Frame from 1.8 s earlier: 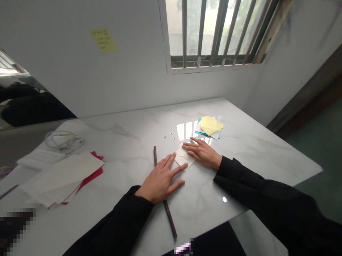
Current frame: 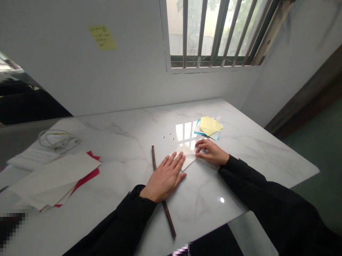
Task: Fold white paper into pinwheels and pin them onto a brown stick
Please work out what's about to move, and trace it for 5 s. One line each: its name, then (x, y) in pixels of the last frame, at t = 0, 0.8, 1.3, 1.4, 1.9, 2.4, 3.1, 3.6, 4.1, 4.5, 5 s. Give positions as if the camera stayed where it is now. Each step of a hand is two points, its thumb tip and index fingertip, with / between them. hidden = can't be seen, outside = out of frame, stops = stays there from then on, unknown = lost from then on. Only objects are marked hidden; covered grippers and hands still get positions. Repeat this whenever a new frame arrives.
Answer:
folded white paper pinwheel: (185, 156) (185, 157) (183, 156) (184, 155) (182, 157) (178, 151) (177, 136) (178, 136) (174, 141) (161, 147) (146, 143)
left hand: (186, 174)/(187, 158) (186, 174)/(188, 158) (179, 152)/(174, 151) (179, 152)/(175, 151) (179, 157)/(175, 151) (178, 148)/(172, 137) (212, 184)/(204, 152) (219, 192)/(216, 163) (161, 142)/(157, 138) (160, 147)/(159, 145) (144, 143)/(142, 142)
right hand: (196, 155)/(197, 155) (194, 155)/(194, 150) (194, 154)/(192, 150) (194, 154)/(192, 150) (193, 156)/(188, 147) (182, 153)/(183, 154) (182, 138)/(183, 139) (182, 138)/(183, 139) (179, 144)/(180, 144) (174, 147)/(174, 145) (175, 142)/(173, 139)

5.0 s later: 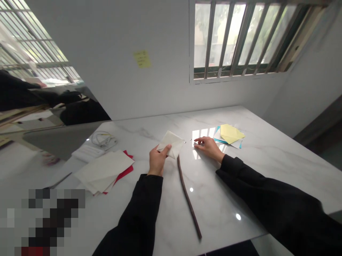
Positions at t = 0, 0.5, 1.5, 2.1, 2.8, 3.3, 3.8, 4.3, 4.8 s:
folded white paper pinwheel: (172, 144) (182, 149) (185, 148) (187, 150) (192, 152) (196, 153) (195, 153) (193, 153) (189, 150)
small metal thumbtack: (194, 144) (199, 147) (200, 146) (195, 154) stops
left hand: (172, 144)/(168, 143) (182, 148)/(179, 146) (186, 148)/(179, 145) (190, 150)/(183, 146) (190, 150)/(184, 149) (195, 153)/(192, 151) (195, 153)/(193, 152) (195, 154)/(192, 153) (191, 149)/(189, 148)
right hand: (195, 145)/(194, 143) (199, 146)/(201, 148) (202, 144)/(201, 144) (196, 155)/(195, 154) (194, 154)/(195, 153) (193, 153)/(194, 153) (194, 155)/(194, 155) stops

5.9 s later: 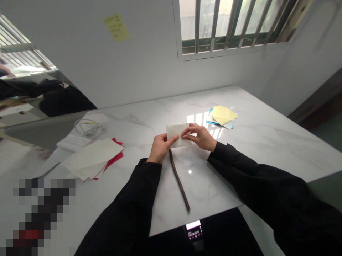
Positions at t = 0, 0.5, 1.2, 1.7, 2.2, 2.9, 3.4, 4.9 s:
right hand: (182, 137)/(182, 137) (182, 135)/(182, 136) (182, 135)/(182, 137) (182, 136)/(182, 137) (182, 136)/(182, 137) (182, 135)/(183, 136) (181, 135)/(184, 117) (181, 135)/(184, 124)

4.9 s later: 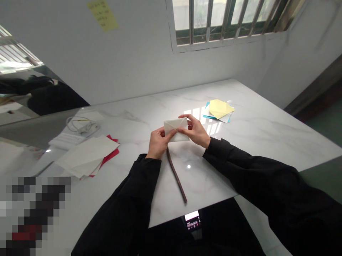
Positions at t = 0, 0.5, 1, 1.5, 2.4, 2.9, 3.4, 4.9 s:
folded white paper pinwheel: (176, 129) (177, 130) (177, 130) (176, 129) (175, 129) (176, 129) (181, 121) (181, 133)
brown stick: (174, 169) (174, 169) (174, 169) (174, 169) (174, 169) (174, 169) (172, 167) (174, 181)
small metal thumbtack: hidden hidden hidden (176, 130) (176, 130) (176, 129) (183, 121) (183, 132)
left hand: (177, 130)/(176, 128) (178, 131)/(176, 128) (179, 131)/(176, 128) (177, 129)/(175, 127) (177, 129)/(176, 128) (174, 127)/(174, 127) (166, 135)/(164, 130) (174, 134)/(176, 126)
right hand: (176, 130)/(180, 119) (176, 130)/(179, 122) (177, 129)/(179, 123) (175, 131)/(179, 121) (176, 130)/(176, 128) (177, 129)/(177, 126) (183, 122)/(182, 122) (184, 133)/(180, 130)

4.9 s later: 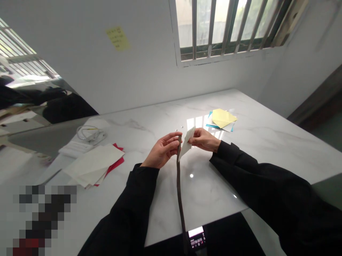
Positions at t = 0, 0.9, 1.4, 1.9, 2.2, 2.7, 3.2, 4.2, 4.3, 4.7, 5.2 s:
folded white paper pinwheel: (186, 142) (190, 144) (187, 142) (189, 143) (189, 142) (184, 142) (181, 142) (180, 139) stops
brown stick: (179, 192) (179, 199) (180, 198) (180, 199) (180, 199) (184, 196) (181, 195) (181, 190) stops
small metal thumbtack: (188, 142) hidden hidden hidden hidden (185, 142) (182, 142) (180, 139) (180, 139) stops
left hand: (180, 143)/(182, 135) (184, 149)/(186, 140) (183, 146)/(185, 138) (182, 147)/(185, 139) (183, 147)/(185, 140) (182, 145)/(183, 139) (181, 146)/(183, 138) (178, 140)/(180, 136) (177, 140)/(179, 137) (176, 139)/(178, 136) (174, 139)/(176, 135)
right hand: (189, 142)/(185, 139) (189, 143)/(189, 140) (188, 144)/(185, 139) (188, 143)/(188, 139) (188, 143)/(187, 139) (185, 143)/(181, 138) (184, 143)/(180, 137) (187, 129)/(187, 117) (189, 127)/(188, 116) (190, 126)/(183, 121) (190, 126)/(185, 129)

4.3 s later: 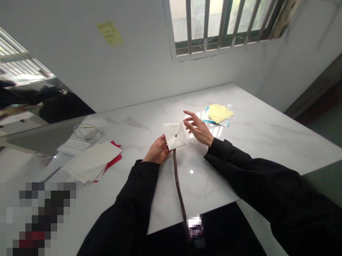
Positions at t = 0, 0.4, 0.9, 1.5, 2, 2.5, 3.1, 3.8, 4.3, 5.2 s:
folded white paper pinwheel: (175, 136) (174, 136) (174, 135) (175, 136) (171, 134) (169, 132) (169, 132) (168, 133) (169, 133) (173, 135)
brown stick: (177, 185) (177, 186) (178, 185) (178, 185) (180, 184) (183, 181) (183, 180) (182, 178) (181, 178) (177, 183)
small metal thumbtack: (176, 135) (175, 135) (173, 135) (174, 136) (172, 134) (169, 132) (169, 132) (169, 132) (169, 133) (173, 135)
left hand: (173, 136)/(175, 133) (172, 135)/(175, 133) (170, 135)/(173, 132) (172, 136)/(174, 134) (169, 135)/(170, 132) (167, 133)/(166, 131) (167, 133)/(167, 131) (168, 135)/(167, 133) (168, 135)/(167, 133) (170, 136)/(171, 133)
right hand: (184, 123)/(183, 112) (185, 123)/(179, 118) (185, 122)/(181, 126) (186, 121)/(183, 128) (186, 120)/(183, 127) (184, 122)/(186, 134) (183, 123)/(190, 139) (185, 122)/(185, 134) (185, 121)/(192, 138) (186, 121)/(183, 126)

